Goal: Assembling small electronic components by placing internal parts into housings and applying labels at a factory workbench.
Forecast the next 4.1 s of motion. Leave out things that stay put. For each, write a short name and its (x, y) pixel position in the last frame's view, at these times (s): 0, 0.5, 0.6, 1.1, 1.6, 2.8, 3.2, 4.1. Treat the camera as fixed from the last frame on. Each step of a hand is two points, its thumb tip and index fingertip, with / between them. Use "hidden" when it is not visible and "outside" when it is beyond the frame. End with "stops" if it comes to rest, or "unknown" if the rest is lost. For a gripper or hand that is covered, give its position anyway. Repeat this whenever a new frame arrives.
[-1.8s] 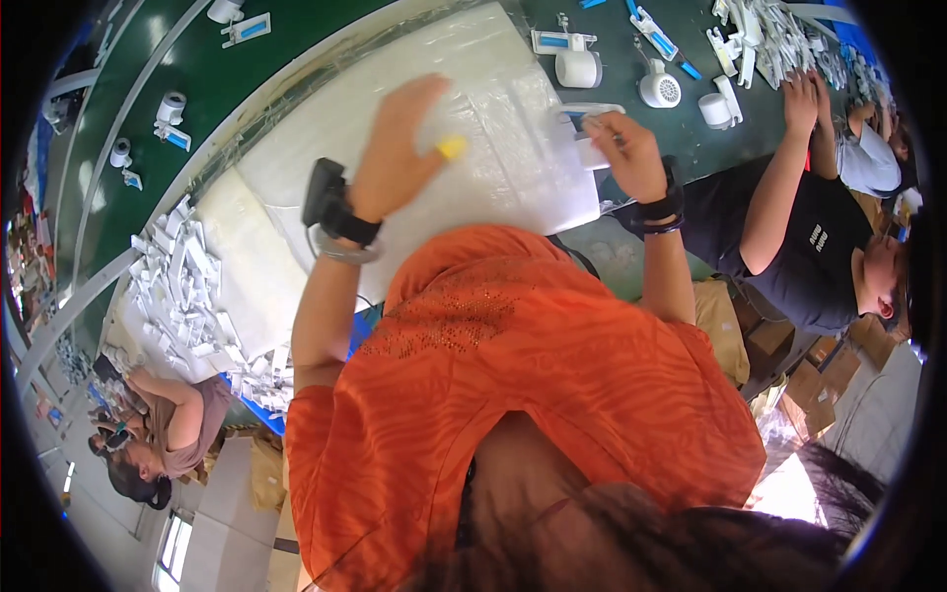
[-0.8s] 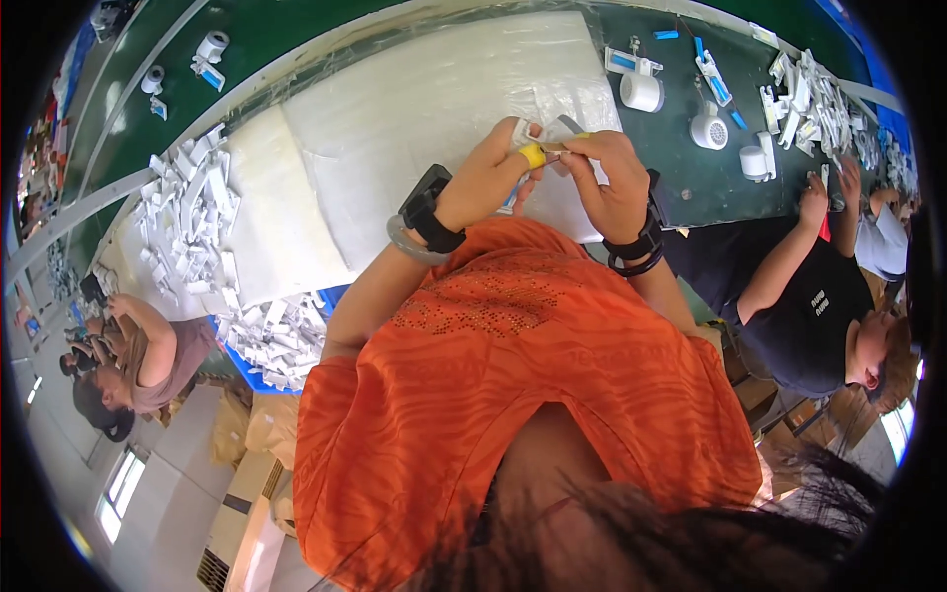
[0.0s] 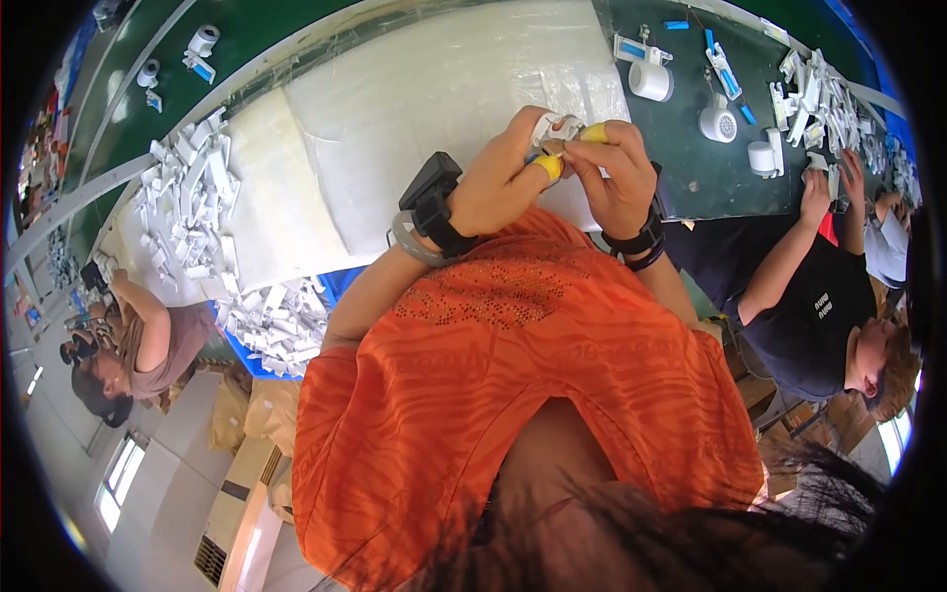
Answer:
white mini fan assembly with blue battery: (556, 133) (557, 136) (556, 137) (539, 118) hidden (223, 38) stops
white mini fan assembly with blue battery: (648, 73) (648, 73) (648, 73) (648, 73) (646, 73) (582, 170) (565, 175) (553, 187)
small white-handled screwdriver: (595, 166) (595, 169) (595, 170) (605, 126) hidden hidden hidden hidden
left hand: (545, 162)/(559, 127) (554, 165)/(563, 127) (552, 162)/(562, 128) (503, 105)/(521, 93) (352, 26)/(351, 11) (546, 169)/(569, 112) (539, 153)/(556, 131) (512, 128)/(509, 60)
right hand: (568, 158)/(571, 146) (570, 161)/(570, 147) (570, 162)/(570, 149) (584, 121)/(590, 107) (637, 58)/(653, 61) (596, 124)/(598, 142) (577, 142)/(570, 154) (550, 168)/(542, 182)

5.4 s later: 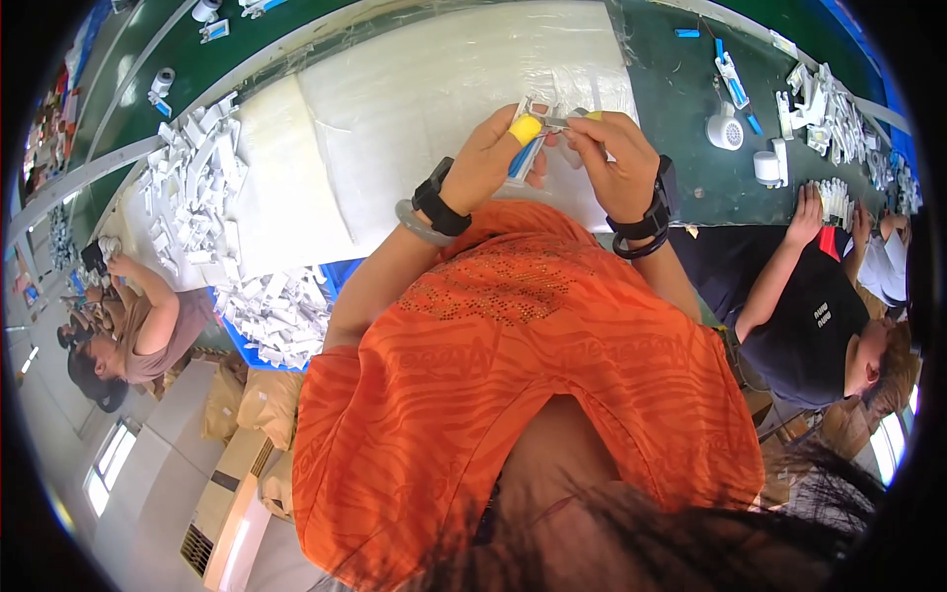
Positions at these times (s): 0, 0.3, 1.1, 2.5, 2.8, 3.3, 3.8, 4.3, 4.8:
white mini fan assembly with blue battery: (542, 136) (544, 139) (551, 136) (562, 123) (552, 124) (542, 94) outside stops
white mini fan assembly with blue battery: (727, 111) (727, 111) (727, 111) (727, 111) (727, 111) (727, 111) (725, 110) (585, 160) (538, 135)
small white-handled screwdriver: (580, 136) (588, 156) (596, 160) (587, 168) (582, 170) (629, 125) hidden hidden hidden
left hand: (531, 123)/(549, 115) (531, 138)/(552, 111) (544, 156)/(565, 125) (555, 151)/(564, 130) (549, 150)/(562, 134) (496, 72)/(514, 72) (370, 4)/outside (568, 150)/(574, 89) (555, 177)/(566, 128)
right hand: (572, 140)/(576, 124) (568, 147)/(570, 131) (568, 150)/(570, 139) (566, 156)/(569, 146) (561, 157)/(563, 148) (604, 116)/(620, 96) (707, 93)/(716, 96) (605, 143)/(596, 152) (573, 160)/(568, 147)

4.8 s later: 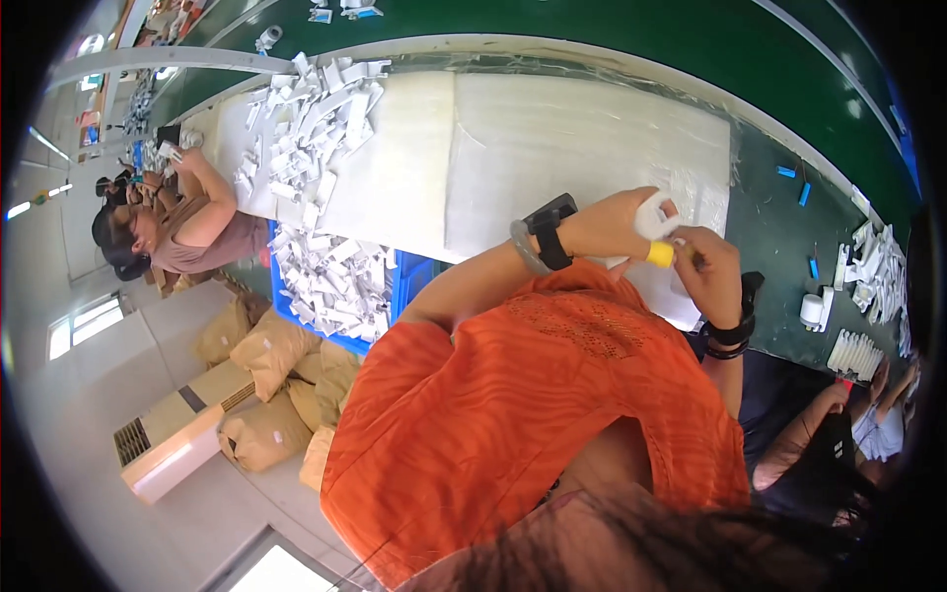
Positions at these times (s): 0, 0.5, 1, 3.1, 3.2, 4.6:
white mini fan assembly with blue battery: (657, 222) (668, 226) (686, 231) (667, 95) (655, 78) (533, 8)
white mini fan assembly with blue battery: (815, 308) (815, 308) (815, 308) (815, 308) (815, 308) (657, 262)
left hand: (659, 261)/(677, 224) (662, 210)/(680, 211) (654, 224)/(681, 209) (576, 43)/(599, 52) (565, 29)/(589, 39) (651, 241)/(678, 212)
right hand: (673, 252)/(673, 240) (691, 237)/(699, 223) (683, 241)/(691, 232) (791, 278)/(806, 281) (798, 286)/(814, 291) (703, 266)/(669, 252)

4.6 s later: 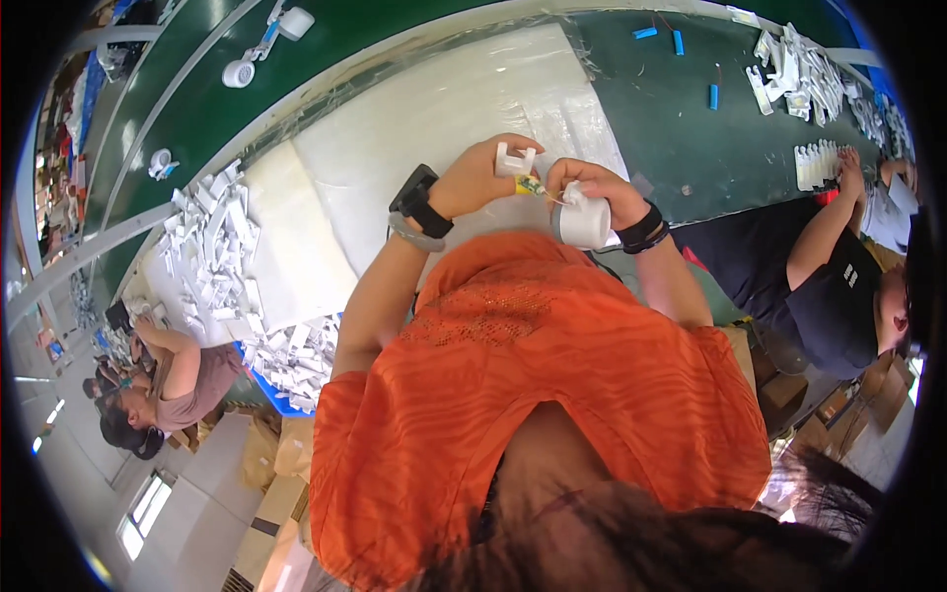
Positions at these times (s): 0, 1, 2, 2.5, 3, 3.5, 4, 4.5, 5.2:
white mini fan assembly with blue battery: (559, 195) (532, 143) (527, 172) (535, 173) (536, 173) (535, 173) (533, 175) (521, 197) (412, 108)
small white-handled screwdriver: hidden (556, 176) (578, 202) (581, 200) (582, 201) (582, 200) (581, 202) (557, 203) hidden
left hand: (527, 185)/(540, 141) (513, 153)/(527, 134) (513, 199)/(535, 156) (523, 202)/(542, 164) (525, 203)/(544, 166) (527, 206)/(548, 170) (533, 195)/(548, 164) (497, 176)/(540, 171) (384, 88)/(401, 84)
right hand: (589, 180)/(550, 185) (552, 183)/(550, 171) (553, 199)/(547, 185) (552, 195)/(553, 183) (552, 192)/(551, 182) (553, 192)/(552, 182) (552, 192)/(550, 182) (581, 156)/(574, 125) (535, 163)/(544, 135)

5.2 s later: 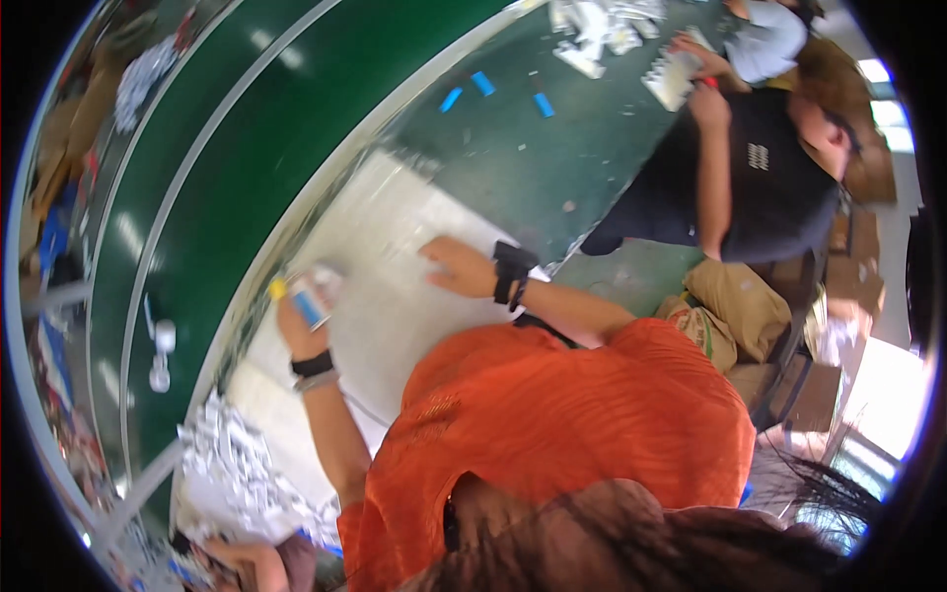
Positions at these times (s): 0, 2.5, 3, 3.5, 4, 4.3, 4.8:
white mini fan assembly with blue battery: (312, 296) (199, 307) (199, 307) (199, 307) hidden hidden hidden
right hand: (432, 276)/(425, 248) (559, 14)/(552, 7) outside (687, 64)/(674, 54) outside outside outside

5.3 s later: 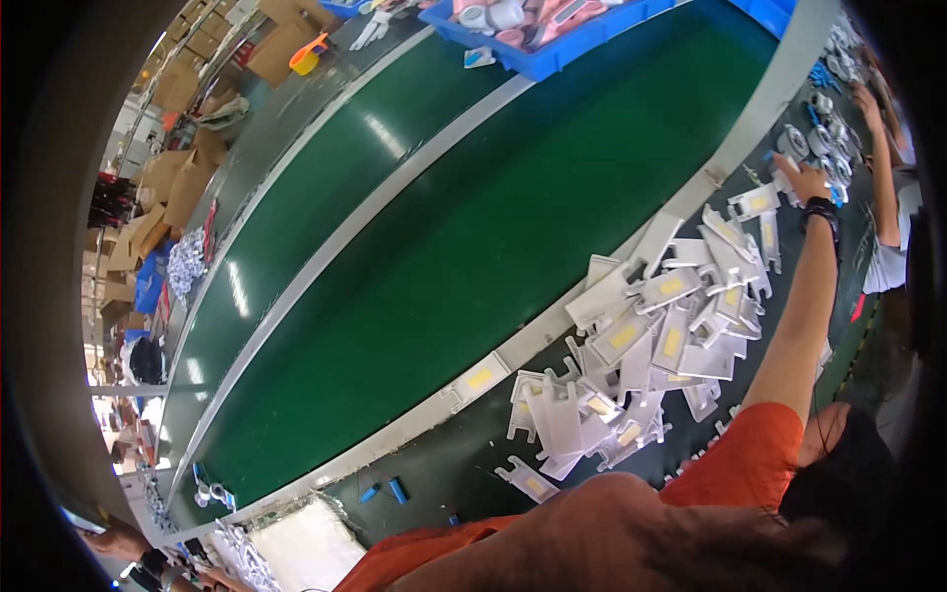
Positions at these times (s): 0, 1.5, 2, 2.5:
bunch of grey-white mini fan assemblies: (793, 151) (335, 539) (328, 524) (328, 524)
right hand: (775, 161)/(802, 164) (326, 539)/(344, 526) (335, 500)/(346, 470) (594, 248)/(613, 242)

